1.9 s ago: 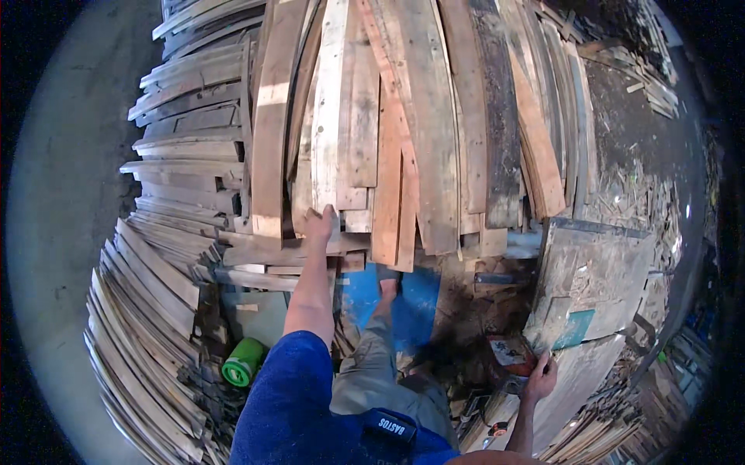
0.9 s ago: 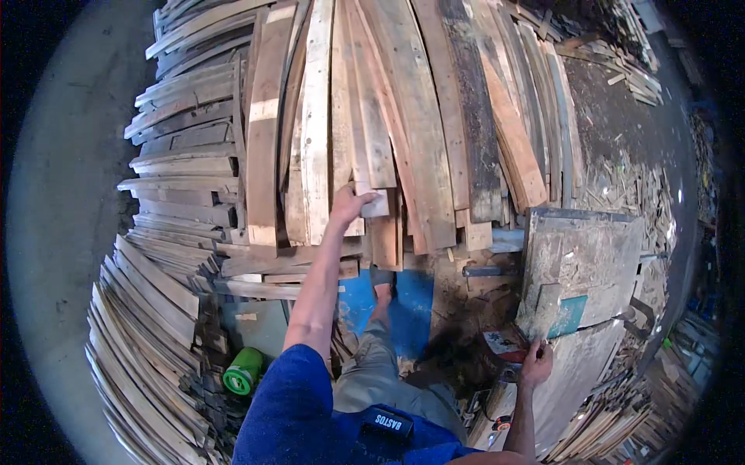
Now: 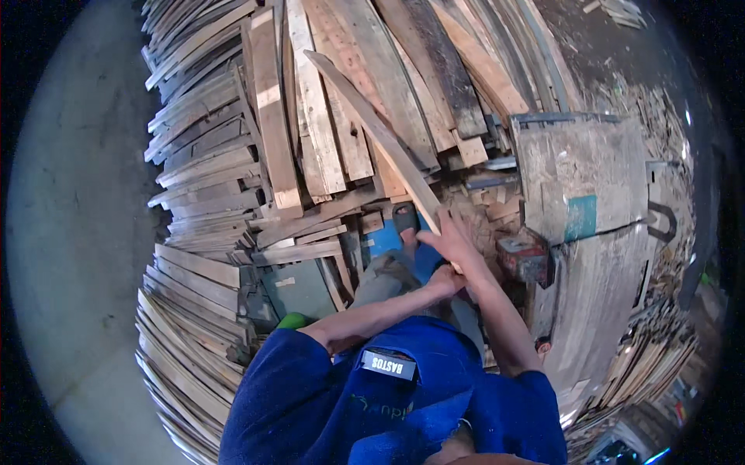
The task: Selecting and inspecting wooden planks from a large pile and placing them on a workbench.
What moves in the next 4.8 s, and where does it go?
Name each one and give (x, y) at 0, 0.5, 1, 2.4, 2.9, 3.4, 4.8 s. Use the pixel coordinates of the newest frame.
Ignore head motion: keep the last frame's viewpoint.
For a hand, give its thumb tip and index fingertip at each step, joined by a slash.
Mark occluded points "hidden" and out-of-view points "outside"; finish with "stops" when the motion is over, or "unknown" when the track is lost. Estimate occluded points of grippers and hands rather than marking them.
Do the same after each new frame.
light tan wooden plank: (390, 145) (446, 188) (537, 314) (559, 330) (564, 331) (565, 327) (567, 336)
sliding wooden saw tabletop: (594, 262) (594, 262) (594, 262) (594, 262) (584, 293) (588, 288) (583, 309)
left hand: (475, 279)/(468, 276) (502, 231)/(483, 213) (559, 301)/(555, 266) (561, 337)/(576, 322) (562, 338)/(578, 318) (564, 335)/(581, 320) (567, 335)/(588, 319)
right hand: (433, 227)/(444, 215) (516, 266)/(518, 271) (564, 356)/(568, 350) (546, 364)/(557, 365) (558, 356)/(560, 362) (561, 356)/(562, 364) (567, 361)/(568, 365)

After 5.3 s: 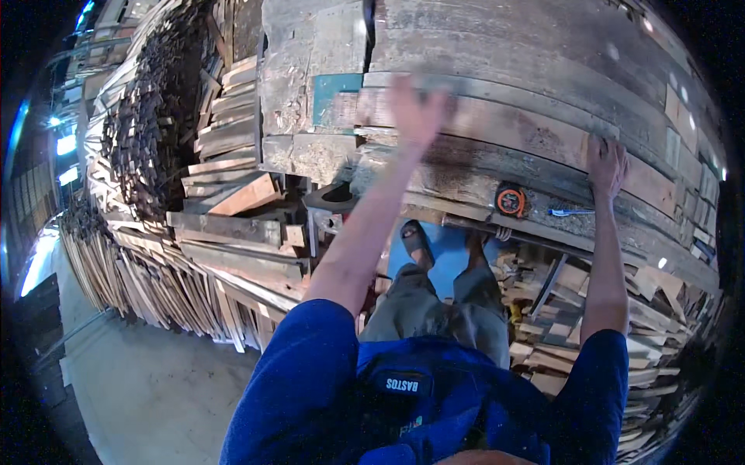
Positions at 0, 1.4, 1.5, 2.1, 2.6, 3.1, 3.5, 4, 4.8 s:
light tan wooden plank: (512, 128) (547, 153) (543, 153) (383, 169) (426, 179) (176, 136) hidden hidden hidden
reddish plank with nail holes: (239, 272) (239, 272) (239, 272) (239, 272) (239, 272) (239, 272) (239, 272) (259, 266) (193, 329)
sliding wooden saw tabletop: (489, 76) (490, 53) stops
left hand: (449, 90)/(417, 69) (553, 241)/(548, 211) (530, 257)/(525, 241) (431, 199)/(436, 193) (427, 246)/(434, 238) (179, 211)/(181, 201) (299, 282)/(306, 277) (316, 262)/(327, 262) (277, 319)/(288, 307)
right hand: (594, 141)/(608, 137) (593, 151)/(606, 144) (592, 160)/(605, 153) (511, 214)/(515, 197) (568, 324)/(570, 328) (293, 228)/(304, 214) (263, 215)/(261, 191) (308, 211)/(320, 197) (289, 218)/(302, 203)

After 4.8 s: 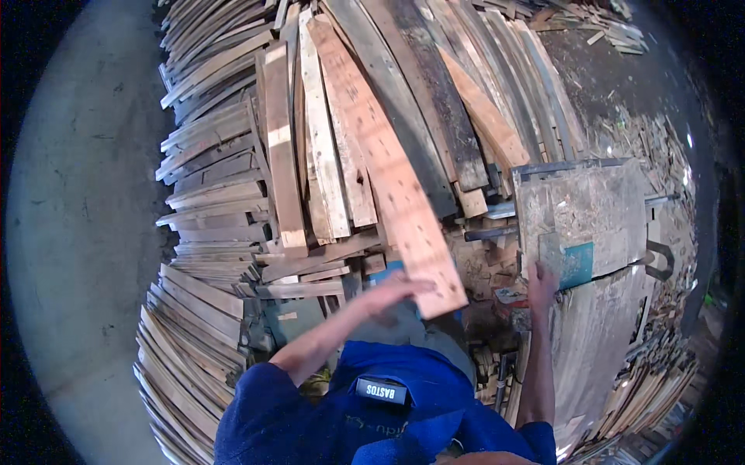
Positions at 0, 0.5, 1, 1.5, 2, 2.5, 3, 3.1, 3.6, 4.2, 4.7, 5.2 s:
reddish plank with nail holes: (387, 163) (448, 242) (523, 393) (560, 415) (582, 413) (583, 386) (597, 387) (579, 387) (480, 395) outside hidden hidden
left hand: (431, 285)/(436, 280) (477, 376)/(467, 370) (511, 338)/(506, 314) (567, 402)/(571, 384) (555, 430)/(558, 418) (513, 416)/(511, 401) (526, 410)/(521, 404) (522, 396)/(519, 392) (452, 430)/(449, 420) outside (424, 428)/(430, 417) (441, 312)/(434, 307)
right hand: (531, 263)/(534, 262) (483, 278)/(487, 278) (529, 412)/(539, 401) (545, 417)/(566, 413) (555, 404)/(569, 402) (563, 413)/(568, 411) (525, 416)/(528, 412) (500, 433)/(501, 433) (304, 346)/(299, 343) outside (490, 459)/(489, 454) (539, 303)/(544, 296)

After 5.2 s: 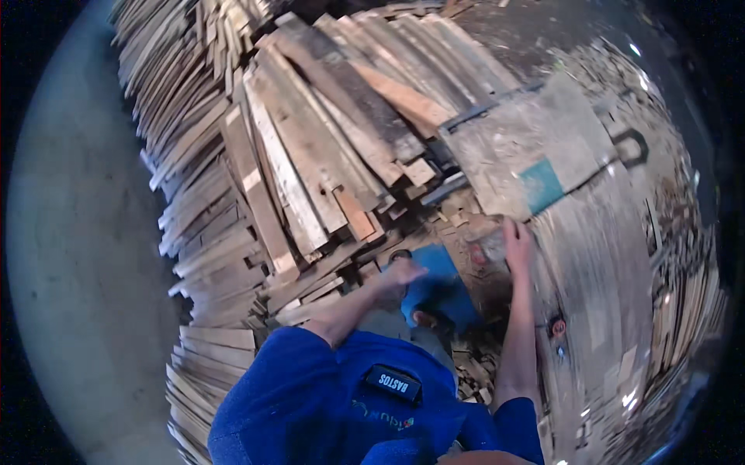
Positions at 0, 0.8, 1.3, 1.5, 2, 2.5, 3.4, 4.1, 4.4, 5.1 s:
weathered grey-brown plank: (326, 134) (330, 135) (309, 125) (299, 136) (334, 186) (569, 293) (637, 381) (634, 364) (628, 355) (625, 346)
left hand: (429, 278)/(423, 278) (374, 190)/(356, 197) (369, 190)/(372, 199) (388, 211)/(391, 217) (443, 314)/(442, 312) (437, 214)/(440, 221) (608, 303)/(600, 285) (611, 292)/(605, 270) (605, 278)/(601, 258) (595, 274)/(589, 253)
right hand: (511, 227)/(518, 222) (537, 221)/(537, 233) (535, 215)/(539, 227) (527, 210)/(535, 215) (431, 234)/(444, 238) (531, 303)/(533, 316) (610, 369)/(605, 353) (600, 349)/(594, 339) (597, 344)/(589, 333) (585, 339)/(575, 330)

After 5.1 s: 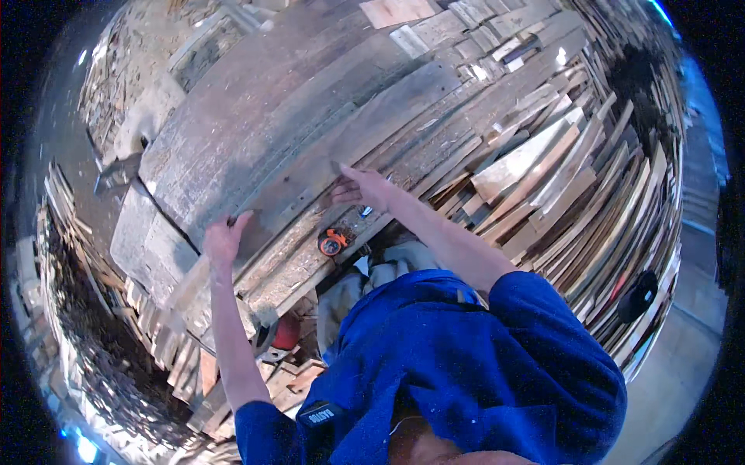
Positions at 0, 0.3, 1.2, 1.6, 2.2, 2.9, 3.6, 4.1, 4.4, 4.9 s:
weathered grey-brown plank: (305, 180) (285, 197) (301, 187) (296, 192) (294, 198) (283, 191) (307, 171) (311, 172) (293, 192) (284, 199)
sliding wooden saw tabletop: (250, 134) (250, 134) (250, 134) (250, 134) (250, 134) (250, 134) (253, 118) (256, 123) (243, 146) (253, 138)
left hand: (248, 213)/(233, 226) (266, 207)/(255, 210) (284, 237)/(254, 233) (283, 239)/(252, 234) (289, 236)/(258, 229) (282, 229)/(255, 223) (275, 238)/(249, 233) (276, 237)/(258, 236) (275, 241)/(253, 235) (281, 233)/(256, 224)
right hand: (343, 165)/(337, 180) (311, 161)/(315, 133) (310, 179)/(313, 145) (300, 173)/(313, 146) (319, 155)/(331, 136) (337, 129)/(345, 112) (312, 158)/(321, 134) (314, 155)/(321, 131) (331, 151)/(343, 125) (337, 146)/(351, 117)

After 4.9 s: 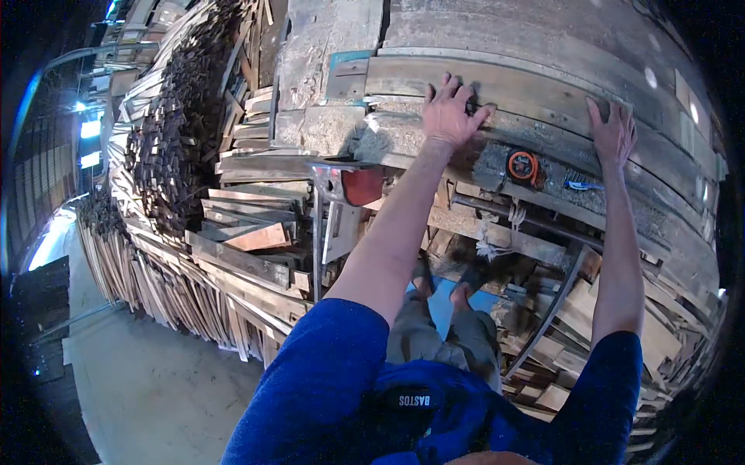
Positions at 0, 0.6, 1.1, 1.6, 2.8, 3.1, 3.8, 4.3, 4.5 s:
weathered grey-brown plank: (518, 93) (528, 93) (520, 93) (514, 109) (552, 119) (555, 113) (563, 103) (532, 109) (526, 105)
small grey wood offcut: (347, 81) (347, 81) (347, 81) (350, 94) (338, 97) (378, 158) hidden hidden hidden
sliding wooden saw tabletop: (506, 52) (499, 37) (493, 46) (488, 51) stops
left hand: (493, 110)/(474, 84) (490, 110)/(469, 88) (488, 111)/(469, 88) (354, 121)/(356, 79) (347, 121)/(337, 109) (364, 178)/(383, 172) unknown
right hand: (591, 103)/(613, 98) (594, 103)/(611, 98) (587, 96)/(601, 88) (580, 99)/(594, 92) (584, 107)/(593, 101) (581, 104)/(591, 97) (579, 103)/(588, 94) (539, 106)/(550, 89) (540, 102)/(549, 99)

